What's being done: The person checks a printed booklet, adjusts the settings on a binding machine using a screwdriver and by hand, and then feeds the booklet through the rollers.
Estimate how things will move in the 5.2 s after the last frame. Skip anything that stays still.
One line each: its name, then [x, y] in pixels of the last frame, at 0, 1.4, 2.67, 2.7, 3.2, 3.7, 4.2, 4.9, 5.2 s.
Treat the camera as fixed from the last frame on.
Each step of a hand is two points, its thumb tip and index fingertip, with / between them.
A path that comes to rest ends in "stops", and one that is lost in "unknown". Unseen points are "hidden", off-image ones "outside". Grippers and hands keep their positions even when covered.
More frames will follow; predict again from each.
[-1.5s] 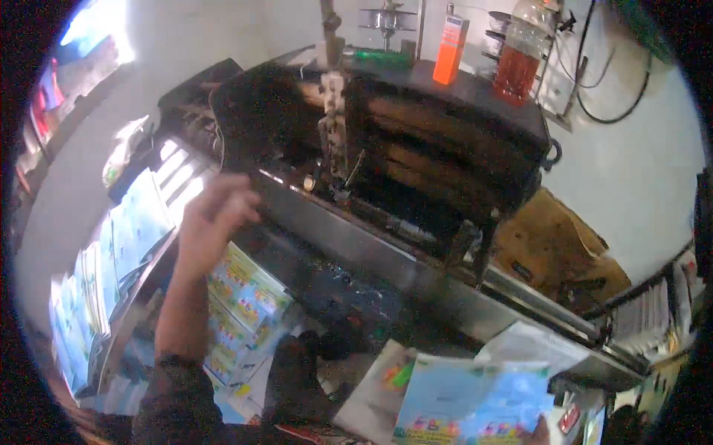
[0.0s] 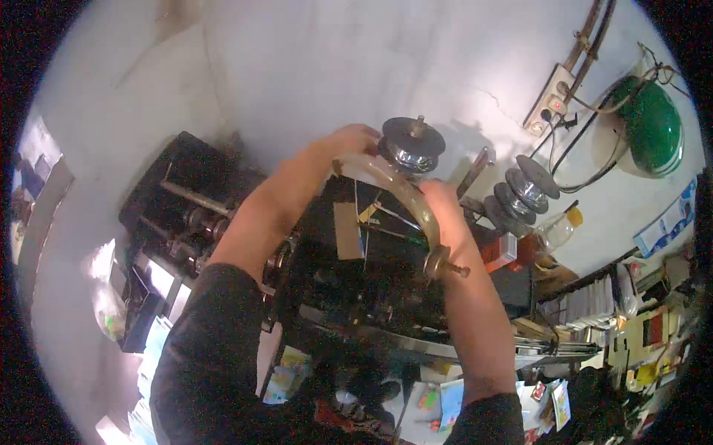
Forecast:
left hand: [373, 150]/[380, 135] [387, 157]/[388, 154] [391, 155]/[394, 160] [391, 156]/[395, 161] [386, 149]/[384, 150] [372, 139]/[371, 139] [393, 138]/[394, 128] [376, 149]/[374, 151] [375, 174]/[373, 167]
right hand: [413, 198]/[419, 191] [446, 132]/[418, 146] [442, 136]/[426, 147] [445, 138]/[429, 149] [460, 148]/[446, 147] [456, 139]/[438, 138] [458, 148]/[443, 153] [443, 152]/[430, 153] [446, 148]/[426, 150]

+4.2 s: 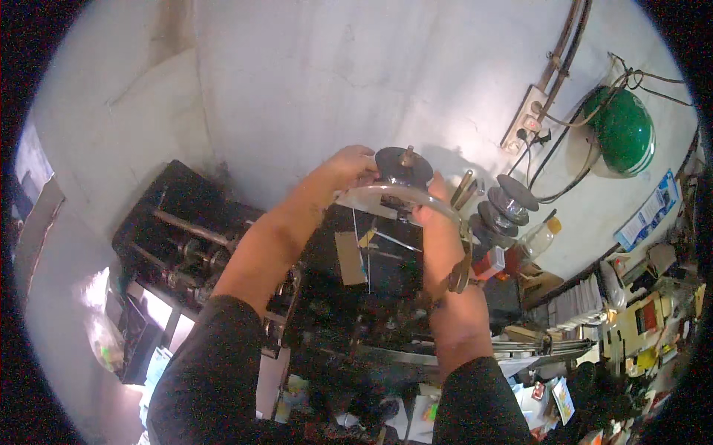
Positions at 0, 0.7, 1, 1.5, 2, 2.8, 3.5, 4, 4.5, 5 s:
spool of stitching wire: [402, 170] [399, 172] [398, 171] [397, 171] [379, 166] [397, 171] [398, 171] [402, 173] [398, 171] [404, 176]
left hand: [377, 168]/[376, 158] [361, 179]/[359, 181] [361, 202]/[358, 196] [367, 196]/[359, 192] [344, 170]/[348, 173] [368, 179]/[368, 182] [369, 167]/[375, 171] [367, 181]/[364, 180] [366, 161]/[364, 163] [352, 173]/[349, 167]
right hand: [436, 172]/[422, 178] [424, 178]/[412, 180] [427, 174]/[407, 177] [423, 169]/[403, 178] [414, 162]/[389, 173] [431, 170]/[412, 166] [433, 172]/[402, 171] [439, 170]/[426, 170] [438, 163]/[419, 161] [458, 200]/[446, 194]

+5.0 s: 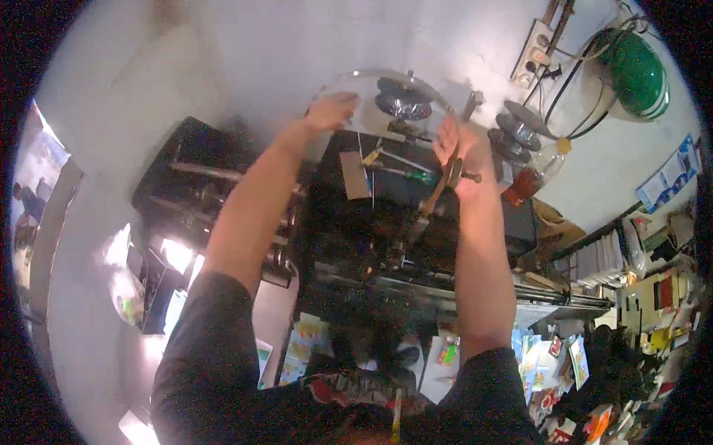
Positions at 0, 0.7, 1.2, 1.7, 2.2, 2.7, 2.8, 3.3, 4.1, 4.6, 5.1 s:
left hand: [354, 102]/[353, 99] [367, 93]/[373, 85] [359, 94]/[366, 81] [196, 195]/[189, 179] [369, 315]/[367, 310] [373, 284]/[375, 282] [376, 288]/[377, 284] [371, 300]/[373, 302] [368, 271]/[390, 267] [385, 273]/[389, 266] [379, 285]/[382, 280]
right hand: [459, 118]/[448, 115] [472, 324]/[467, 314] [384, 302]/[387, 294] [387, 299]/[391, 294] [399, 324]/[402, 305] [472, 243]/[473, 235] [481, 180]/[482, 161] [427, 115]/[418, 92] [386, 272]/[393, 265] [402, 270]/[410, 265] [404, 268]/[410, 262]

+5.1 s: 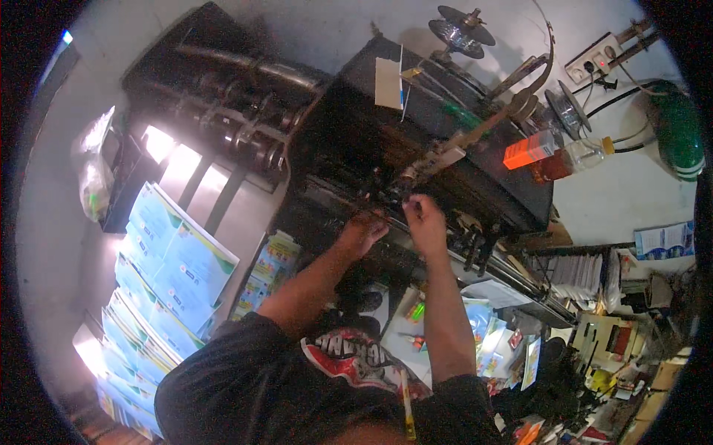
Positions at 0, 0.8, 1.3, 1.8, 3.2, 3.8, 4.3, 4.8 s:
small metal machine part: [379, 220] [318, 271] [236, 210] [244, 216] [231, 220] [250, 230] [241, 222] [230, 214]
left hand: [373, 214]/[377, 210] [306, 278]/[297, 266] [115, 209]/[110, 207] [111, 192]/[99, 188] [98, 195]/[74, 185] [128, 196]/[126, 197] [131, 197]/[132, 198] [130, 194]/[136, 189]
right hand: [408, 203]/[415, 198] [313, 277]/[309, 256] [231, 218]/[233, 208] [236, 225]/[239, 217] [222, 229]/[231, 218] [238, 240]/[247, 229] [236, 233]/[237, 218] [224, 222]/[228, 209]

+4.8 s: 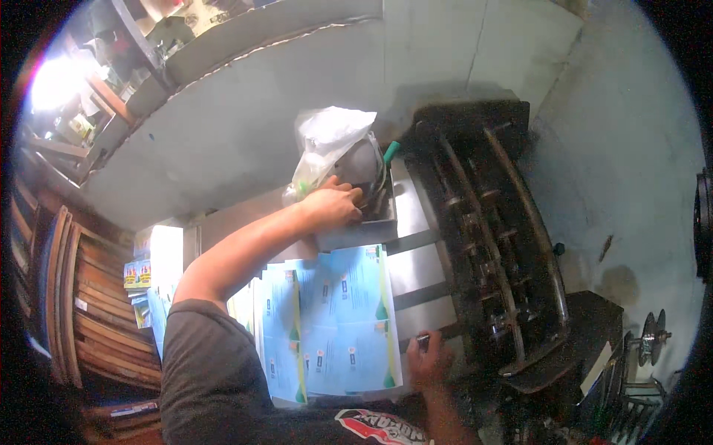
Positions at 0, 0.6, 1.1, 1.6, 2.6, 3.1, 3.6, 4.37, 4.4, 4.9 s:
small metal machine part: [422, 339] [420, 339] [419, 337] [421, 337] [248, 369] [349, 401] outside outside outside [472, 421]
left hand: [344, 220]/[352, 220] [345, 218]/[353, 219] [345, 215]/[350, 214] [342, 217]/[343, 215] [241, 372]/[244, 362] [343, 407]/[350, 398] outside outside outside [472, 419]/[474, 414]
right hand: [413, 340]/[424, 333] [410, 339]/[420, 332] [410, 338]/[422, 331] [410, 337]/[422, 330] [364, 213]/[383, 212] [394, 342]/[405, 324] outside/[456, 439] outside/[463, 441] outside/[462, 441] outside

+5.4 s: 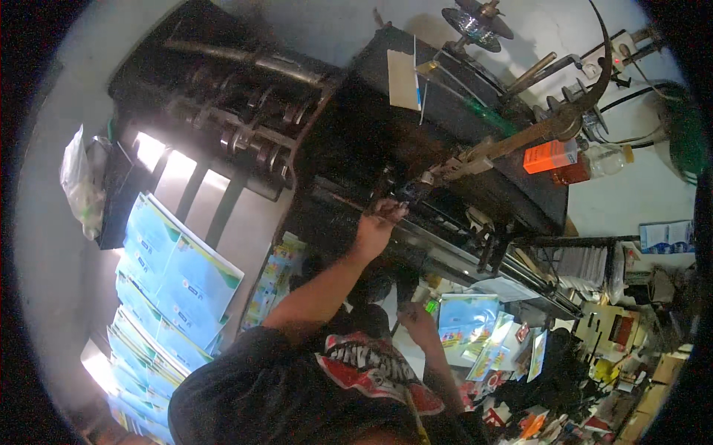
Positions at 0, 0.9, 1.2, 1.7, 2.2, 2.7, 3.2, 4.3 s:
right hand: [399, 314]/[407, 306] [425, 271]/[434, 263] [417, 214]/[428, 202] [408, 210]/[414, 209] [406, 206]/[411, 206] [399, 206]/[404, 206] [404, 208]/[408, 209] [416, 205]/[419, 200]

